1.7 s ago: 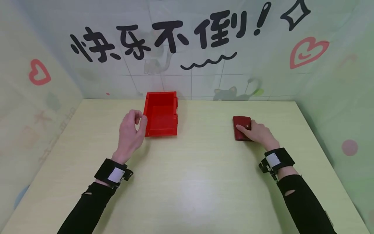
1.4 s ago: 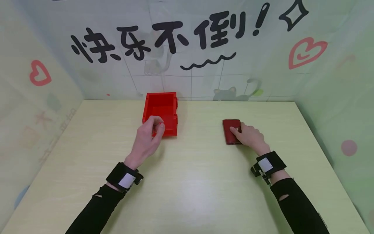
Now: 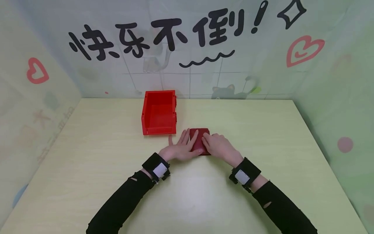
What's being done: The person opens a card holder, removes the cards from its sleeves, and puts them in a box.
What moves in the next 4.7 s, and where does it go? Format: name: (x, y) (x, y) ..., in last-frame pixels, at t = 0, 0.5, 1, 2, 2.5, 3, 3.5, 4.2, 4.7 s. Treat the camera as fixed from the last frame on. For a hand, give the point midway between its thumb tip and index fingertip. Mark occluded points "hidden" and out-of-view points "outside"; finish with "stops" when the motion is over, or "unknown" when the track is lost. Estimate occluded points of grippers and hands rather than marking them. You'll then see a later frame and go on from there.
dark red card holder: (200, 142) (201, 142) (201, 142) (205, 145) (206, 147) (206, 147) (206, 148) (206, 150) (203, 150)
left hand: (197, 141) (199, 141) (198, 141) (204, 141) (203, 141) (203, 138) (199, 134) (194, 135) (189, 137)
right hand: (201, 142) (204, 142) (206, 141) (217, 139) (216, 136) (216, 136) (217, 136) (219, 139) (218, 140)

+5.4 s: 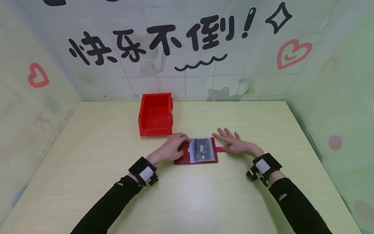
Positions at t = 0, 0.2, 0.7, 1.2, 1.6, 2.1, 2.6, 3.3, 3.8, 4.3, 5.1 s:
black VIP card: (203, 150) (203, 150) (203, 150) (203, 150) (203, 150) (203, 150) (203, 150) (203, 150) (200, 150) (197, 150) (188, 146)
left hand: (186, 146) (186, 147) (190, 150) (191, 150) (191, 145) (192, 144) (192, 143) (192, 144) (190, 144) (188, 142) (185, 138)
right hand: (214, 140) (214, 140) (209, 138) (204, 141) stops

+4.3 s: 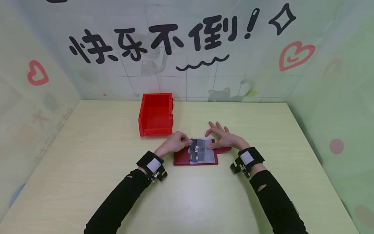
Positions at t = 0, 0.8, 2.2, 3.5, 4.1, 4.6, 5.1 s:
black VIP card: (197, 151) (189, 147) (167, 125) (158, 116) (161, 120) stops
left hand: (189, 143) (185, 139) (164, 121) (156, 112) (160, 120) (162, 125) (163, 124)

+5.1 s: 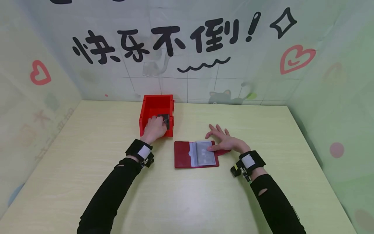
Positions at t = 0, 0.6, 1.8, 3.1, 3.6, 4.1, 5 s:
left hand: (163, 125) (173, 121) (196, 150) (196, 143) (195, 139) (193, 141) (188, 142)

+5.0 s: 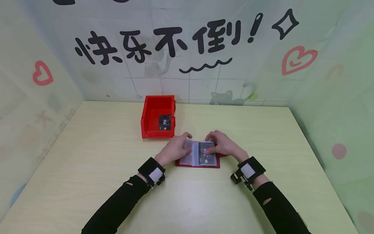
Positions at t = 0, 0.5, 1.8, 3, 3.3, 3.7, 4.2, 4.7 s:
black VIP card: (206, 153) (206, 153) (205, 155) (205, 152) (204, 151) (204, 152) (200, 150) (198, 151)
left hand: (190, 143) (192, 147) stops
right hand: (202, 146) (204, 145) (206, 142) stops

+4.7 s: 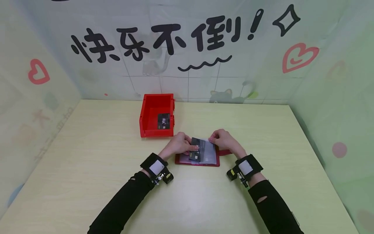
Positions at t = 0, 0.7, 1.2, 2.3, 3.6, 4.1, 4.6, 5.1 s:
black VIP card: (197, 150) (191, 148) (187, 146) (166, 127) (164, 119) stops
left hand: (193, 145) (188, 143) (185, 142) (164, 122) (161, 119) (161, 119) (163, 122) (165, 125)

